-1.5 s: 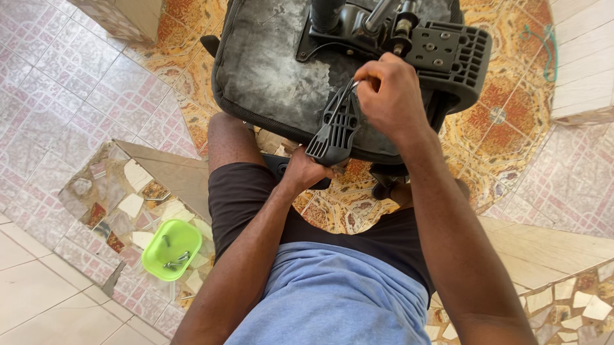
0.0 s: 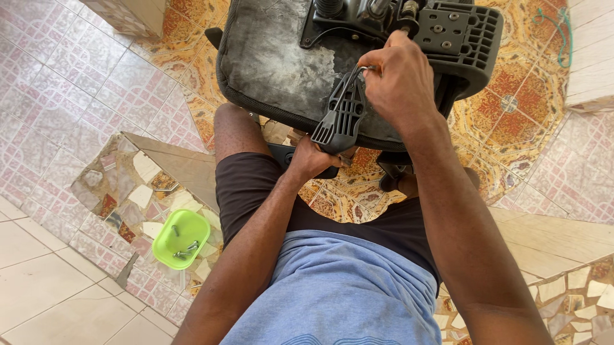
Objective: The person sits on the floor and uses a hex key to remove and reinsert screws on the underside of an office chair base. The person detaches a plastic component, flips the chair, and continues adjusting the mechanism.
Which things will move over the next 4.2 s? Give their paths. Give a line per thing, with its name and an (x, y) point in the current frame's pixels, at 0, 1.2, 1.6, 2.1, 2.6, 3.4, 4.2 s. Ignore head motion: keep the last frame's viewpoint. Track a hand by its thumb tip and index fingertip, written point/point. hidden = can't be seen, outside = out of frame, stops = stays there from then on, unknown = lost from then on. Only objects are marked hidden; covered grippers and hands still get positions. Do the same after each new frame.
right hand: (368, 71)/(361, 65) (361, 69)/(352, 79) (373, 81)/(362, 55) (362, 68)/(364, 67) (371, 64)/(367, 50) (366, 81)/(371, 76) (368, 67)/(371, 38)

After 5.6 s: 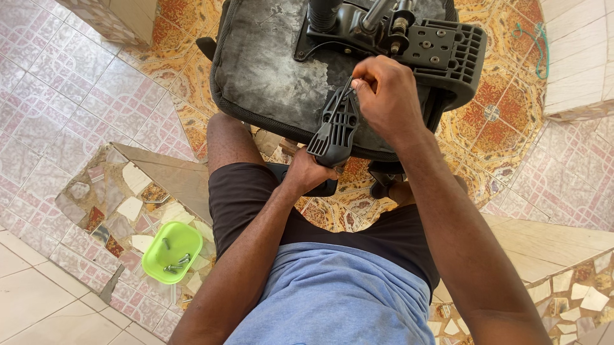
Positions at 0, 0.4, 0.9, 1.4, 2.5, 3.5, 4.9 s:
right hand: (353, 79)/(354, 77) (354, 78)/(352, 69) (349, 93)/(346, 71) (357, 84)/(350, 74) (364, 81)/(355, 77) (358, 90)/(346, 92) (354, 85)/(354, 84)

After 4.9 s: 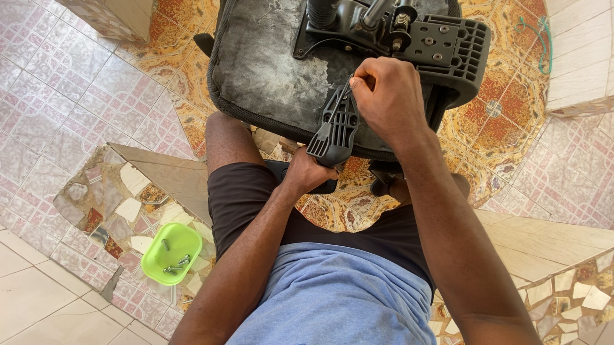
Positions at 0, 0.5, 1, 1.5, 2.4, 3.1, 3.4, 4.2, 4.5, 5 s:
right hand: (355, 80)/(355, 79) (356, 83)/(345, 82) (356, 88)/(353, 90) (367, 88)/(350, 99) (368, 85)/(356, 76) (346, 96)/(347, 97) (346, 95)/(351, 97) (343, 94)/(342, 97) (347, 92)/(348, 89) (352, 90)/(354, 97)

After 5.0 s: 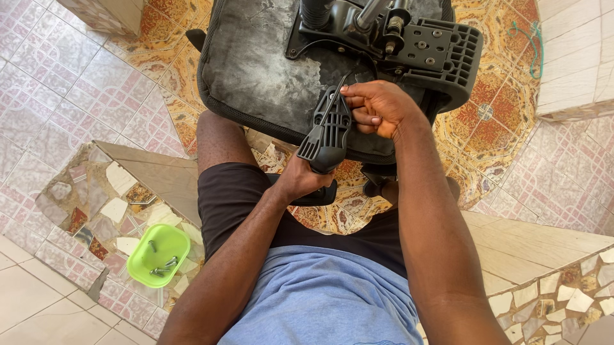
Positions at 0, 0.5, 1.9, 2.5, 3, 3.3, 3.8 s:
black plastic armrest with ribbed bracket: (326, 155) (335, 165) (331, 163) (334, 163) stops
small metal hex key: hidden hidden (380, 138) (376, 124) (371, 111) (365, 115) hidden
silver screw: (342, 91) (349, 112) (350, 113) (352, 111) (355, 111) hidden hidden
left hand: (332, 175)/(332, 164) (326, 185)/(331, 171) (330, 187)/(330, 179) stops
right hand: (346, 91)/(348, 98) (349, 105)/(352, 110) (356, 113)/(358, 115) (356, 109)/(359, 115) (353, 110)/(355, 102) (356, 115)/(360, 112) (357, 122)/(365, 121)

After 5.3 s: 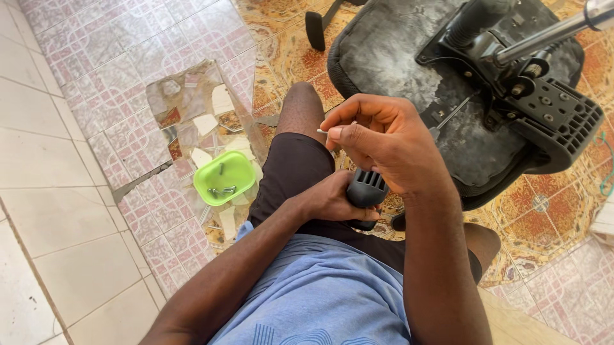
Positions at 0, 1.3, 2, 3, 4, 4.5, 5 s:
black plastic armrest with ribbed bracket: (366, 192) (321, 150) (312, 145) outside outside outside outside
small metal hex key: hidden hidden (320, 119) hidden hidden outside hidden
left hand: (376, 219)/(375, 205) (268, 124)/(287, 124) (294, 121)/(298, 114) outside outside outside outside
right hand: (336, 130)/(328, 123) (220, 182)/(217, 173) (330, 108)/(321, 105) outside outside outside outside

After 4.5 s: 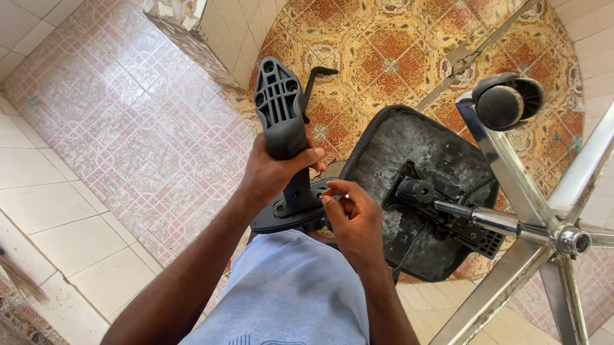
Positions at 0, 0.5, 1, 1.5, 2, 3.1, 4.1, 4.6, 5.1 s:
black plastic armrest with ribbed bracket: (291, 158) (303, 85) (165, 7) (163, 19) (270, 93) (299, 101) (334, 124) stops
left hand: (320, 151)/(314, 151) (331, 90)/(326, 93) (216, 21)/(220, 26) (222, 22)/(216, 36) (245, 80)/(246, 84) (286, 76)/(285, 77) (291, 102)/(292, 105) (291, 130)/(292, 135) (290, 147)/(294, 153)
right hand: (327, 198)/(328, 186) (318, 168)/(318, 158) (218, 88)/(236, 84) (170, 59)/(195, 63) (265, 107)/(267, 114) (295, 107)/(297, 110) (282, 128)/(282, 124) (276, 153)/(274, 148) (277, 179)/(277, 173)

